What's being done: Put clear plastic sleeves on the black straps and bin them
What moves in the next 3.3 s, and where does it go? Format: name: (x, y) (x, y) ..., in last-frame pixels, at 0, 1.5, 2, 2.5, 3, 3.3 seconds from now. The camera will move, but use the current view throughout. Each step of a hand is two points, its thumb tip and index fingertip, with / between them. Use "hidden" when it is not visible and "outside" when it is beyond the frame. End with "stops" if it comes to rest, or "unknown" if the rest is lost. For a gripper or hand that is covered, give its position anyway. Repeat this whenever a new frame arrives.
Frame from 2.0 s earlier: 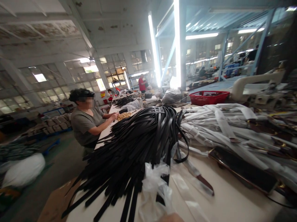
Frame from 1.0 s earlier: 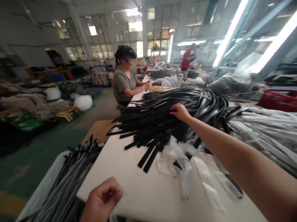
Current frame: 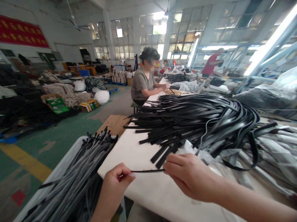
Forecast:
black strap: (155, 171) (153, 169) (153, 163) (144, 158) (131, 157) (125, 170)
clear plastic sleeve: (129, 180) (127, 182) (133, 175) (124, 185) (110, 175) (117, 178)
left hand: (134, 174)/(132, 179) (131, 178)/(131, 179) (136, 170)/(137, 175) (132, 162)/(133, 168) (121, 158)/(121, 160) (128, 157)/(127, 160)
right hand: (171, 172)/(168, 179) (165, 164)/(172, 165) (171, 151)/(169, 155) (158, 148)/(164, 153) (155, 139)/(164, 141) (139, 150)/(149, 151)

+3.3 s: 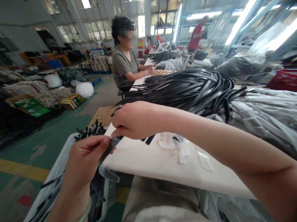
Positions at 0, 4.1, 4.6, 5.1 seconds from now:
clear plastic sleeve: hidden (179, 154) (161, 155) hidden
right hand: (116, 131)/(128, 130) (192, 147)/(192, 152) (168, 145)/(163, 150) (190, 109)/(189, 110)

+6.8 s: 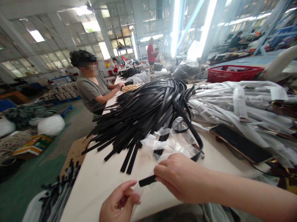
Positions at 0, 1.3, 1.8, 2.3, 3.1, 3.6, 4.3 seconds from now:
clear plastic sleeve: hidden hidden hidden (115, 201) (108, 198) (91, 195) outside
black strap: (197, 145) (175, 153) (132, 172) (133, 185) (119, 181) (105, 170) (75, 209)
right hand: (162, 180)/(163, 182) (157, 208)/(162, 202) (146, 177)/(155, 173) (147, 179)/(152, 186) (118, 171)/(129, 169) (112, 152)/(125, 149) (86, 179)/(104, 171)

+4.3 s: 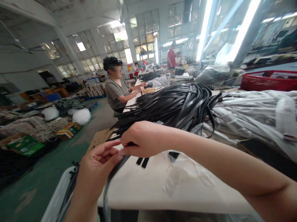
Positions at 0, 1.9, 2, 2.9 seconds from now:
right hand: (123, 152)/(133, 151) (180, 177)/(181, 180) (180, 174)/(180, 181) (196, 166)/(183, 152)

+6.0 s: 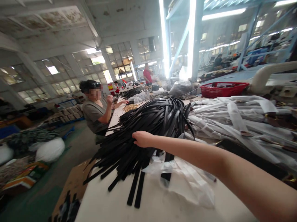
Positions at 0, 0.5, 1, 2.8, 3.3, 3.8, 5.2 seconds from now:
black strap: hidden (127, 137) (134, 204) outside (142, 211) (137, 187) outside
right hand: (134, 145)/(134, 141) (127, 143)/(126, 139) (144, 194)/(148, 197) (149, 217)/(155, 210) (149, 204)/(153, 200) (154, 164)/(156, 162) (126, 194)/(132, 190)

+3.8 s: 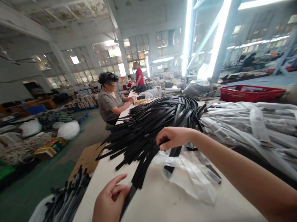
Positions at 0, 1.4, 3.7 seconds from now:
clear plastic sleeve: (128, 199) (128, 208) hidden
black strap: (143, 168) (131, 196) hidden
left hand: (128, 185)/(124, 176) (134, 174)/(128, 167) (153, 165)/(153, 157)
right hand: (161, 151)/(162, 151) (135, 169)/(138, 169) (184, 194)/(175, 183)

